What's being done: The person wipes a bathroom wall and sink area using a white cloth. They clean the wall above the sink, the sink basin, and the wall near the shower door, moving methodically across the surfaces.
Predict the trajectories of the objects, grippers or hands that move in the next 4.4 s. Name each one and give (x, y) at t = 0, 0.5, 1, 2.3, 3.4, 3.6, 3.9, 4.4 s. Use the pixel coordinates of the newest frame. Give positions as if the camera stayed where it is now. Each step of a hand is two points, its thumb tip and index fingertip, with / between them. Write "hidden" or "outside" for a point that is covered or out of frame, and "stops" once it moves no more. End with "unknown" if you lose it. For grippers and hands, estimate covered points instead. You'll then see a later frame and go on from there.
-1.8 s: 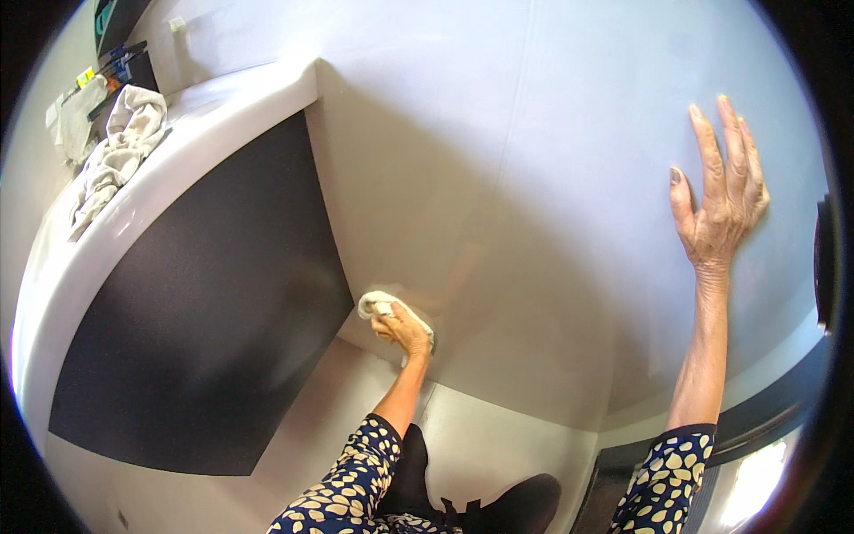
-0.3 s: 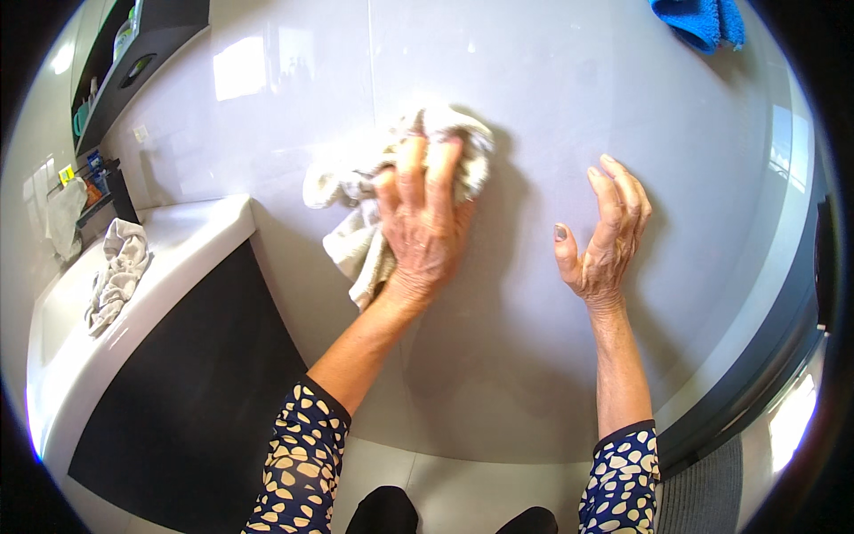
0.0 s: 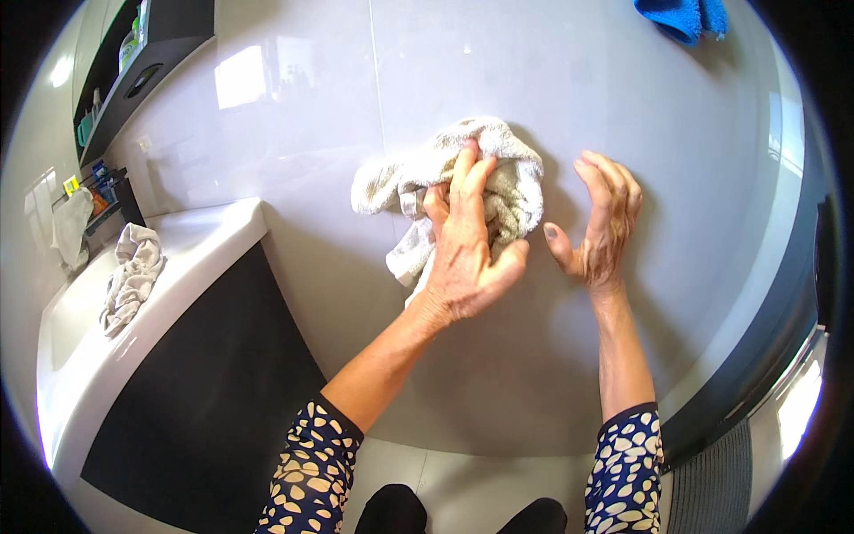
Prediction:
white cleaning cloth: (451, 187) (443, 190) (507, 217) (674, 277) (582, 426) (687, 309) (696, 328) (658, 380)
left hand: (515, 247)/(488, 160) (302, 209)/(299, 190) (464, 250)/(437, 203) (455, 251)/(434, 208) (462, 252)/(444, 210) (450, 248)/(432, 207) (450, 247)/(433, 208) (432, 237)/(419, 203)
right hand: (544, 217)/(577, 162) (425, 198)/(415, 165) (517, 212)/(518, 180) (685, 251)/(706, 234) (602, 413)/(616, 411) (672, 332)/(689, 307) (692, 332)/(693, 315) (647, 385)/(652, 373)

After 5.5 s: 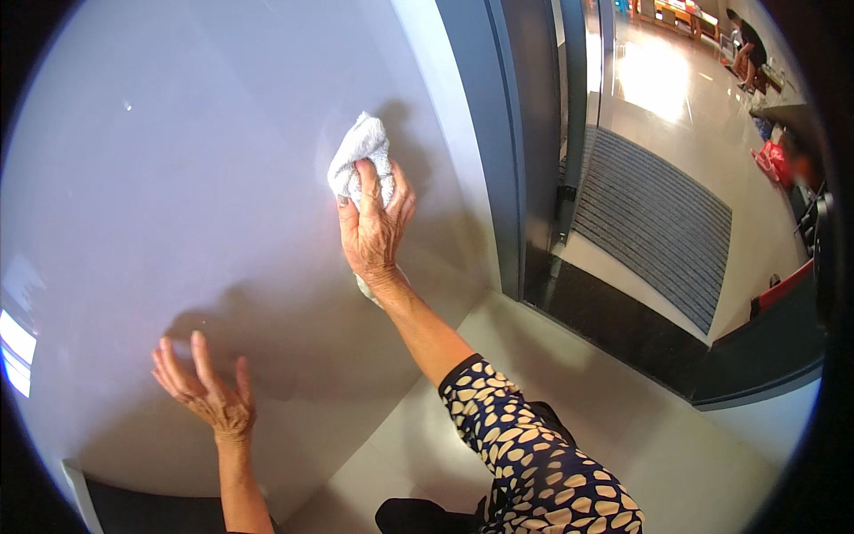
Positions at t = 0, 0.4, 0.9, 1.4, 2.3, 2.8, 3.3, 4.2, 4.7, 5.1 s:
white cleaning cloth: (360, 171) (439, 216) (468, 296) (417, 235) (465, 303) (360, 260) (389, 253) (426, 288) (377, 257) (450, 268)
right hand: (340, 199)/(356, 161) (426, 218)/(447, 197) (473, 280)/(482, 279) (404, 261)/(413, 229) (463, 297)/(475, 291) (364, 295)/(357, 264) (376, 260)/(397, 227) (417, 301)/(431, 283) (379, 280)/(377, 254) (448, 258)/(460, 240)

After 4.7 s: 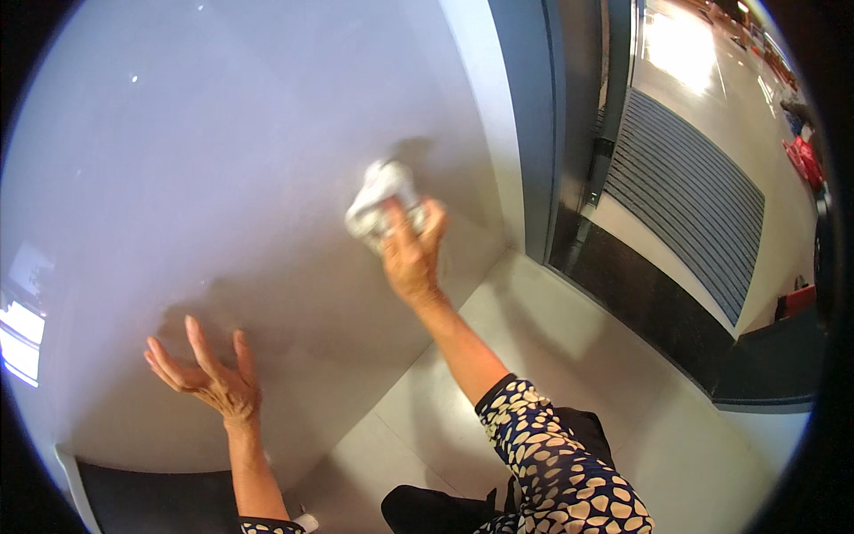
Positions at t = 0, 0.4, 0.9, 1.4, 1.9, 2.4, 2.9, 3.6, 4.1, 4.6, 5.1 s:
white cleaning cloth: (384, 207) (470, 224) (315, 273) (451, 174) (475, 255) (346, 251) (481, 216) (456, 222) (375, 270) (491, 222) (478, 259)
left hand: (233, 330)/(188, 316) (298, 368)/(261, 358) (334, 334)/(279, 321) (414, 407)/(375, 387) (453, 451)/(435, 433) (474, 430)/(462, 414) (466, 452)/(456, 436) (474, 447)/(462, 430) (468, 445)/(457, 431) (464, 462)/(454, 448) (465, 466)/(453, 450)
right hand: (387, 234)/(384, 203) (468, 212)/(482, 193) (304, 302)/(283, 294) (438, 194)/(460, 165) (474, 242)/(489, 232) (337, 273)/(334, 248) (468, 232)/(492, 210) (438, 242)/(463, 217) (345, 302)/(338, 294) (476, 235)/(499, 217) (471, 252)/(496, 248)

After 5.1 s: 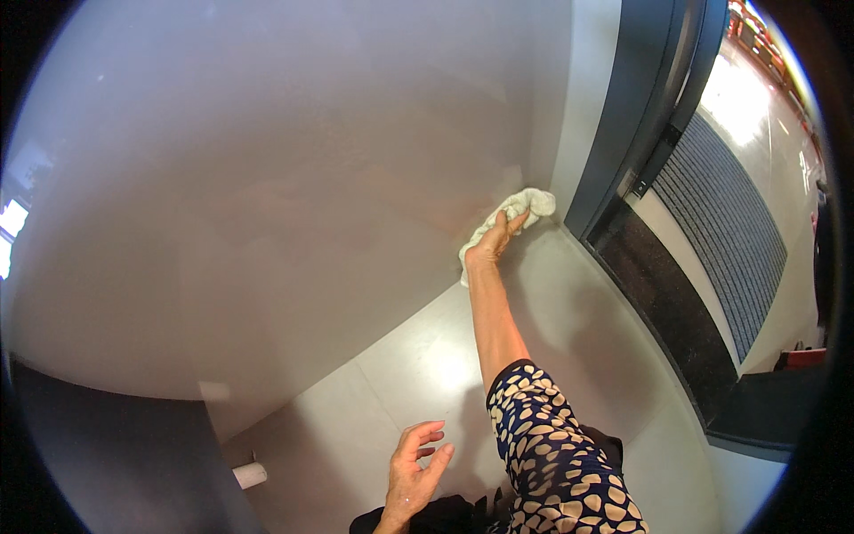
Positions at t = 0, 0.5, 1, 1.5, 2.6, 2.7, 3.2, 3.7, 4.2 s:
white cleaning cloth: (504, 220) (357, 212) (497, 195) (462, 205) (320, 249) (317, 269) (490, 211) (353, 279) (513, 220)
left hand: (451, 446)/(441, 425) (461, 432)/(452, 409) (455, 440)/(442, 418) (390, 395)/(384, 383) (391, 400)/(389, 387) (396, 397)/(393, 385) stops
right hand: (499, 212)/(525, 213) (324, 251)/(309, 237) (474, 204)/(511, 190) (434, 226)/(466, 200) (303, 283)/(283, 271) (294, 315)/(273, 303) (466, 220)/(507, 203) (352, 293)/(345, 278) (493, 230)/(528, 216)

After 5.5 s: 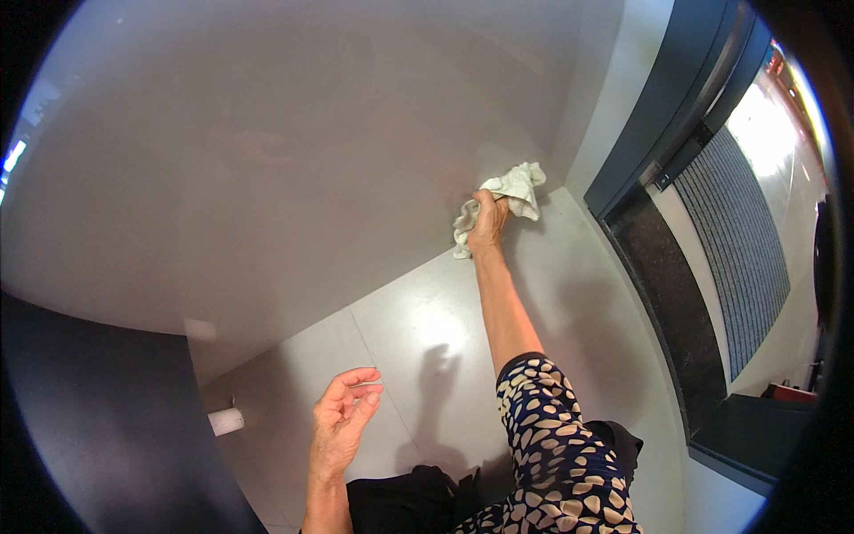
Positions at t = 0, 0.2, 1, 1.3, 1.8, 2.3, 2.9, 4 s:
white cleaning cloth: (500, 200) (466, 185) (322, 231) (370, 255) (243, 194) (289, 278) (319, 215) (371, 253)
left hand: (377, 393)/(374, 374) (382, 393)/(379, 372) (377, 386)/(371, 362) (373, 387)/(367, 361) (368, 387)/(363, 361) (375, 387)/(367, 366) (435, 419)/(426, 379) (397, 374)/(389, 353)
right hand: (477, 194)/(487, 184) (441, 190)/(455, 174) (295, 269)/(286, 241) (365, 281)/(355, 275) (224, 247)/(219, 241) (282, 295)/(261, 294) (306, 258)/(301, 250) (368, 263)/(349, 263)

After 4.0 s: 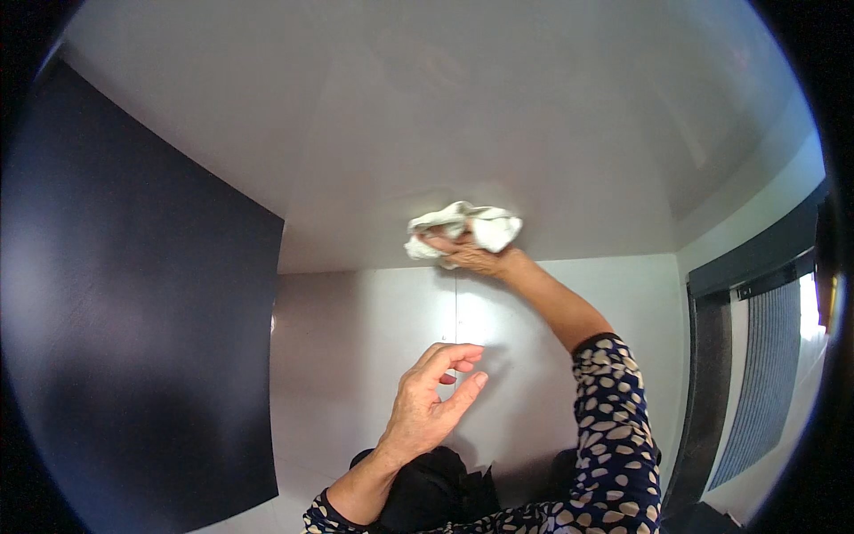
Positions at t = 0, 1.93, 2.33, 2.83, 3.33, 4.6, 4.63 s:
white cleaning cloth: (463, 228) (510, 236) (582, 257) (482, 188) (376, 199) (486, 122) (474, 101)
left hand: (482, 379)/(481, 353) (513, 388)/(515, 355) (548, 423)/(554, 387) (543, 420)/(547, 377) (506, 424)/(510, 380) (331, 291)/(338, 270) (336, 290)/(342, 269)
right hand: (455, 237)/(435, 228) (509, 250)/(496, 237) (574, 268)/(579, 251) (469, 216)/(464, 201) (350, 218)/(328, 203) (481, 129)/(507, 93) (459, 114)/(486, 73)

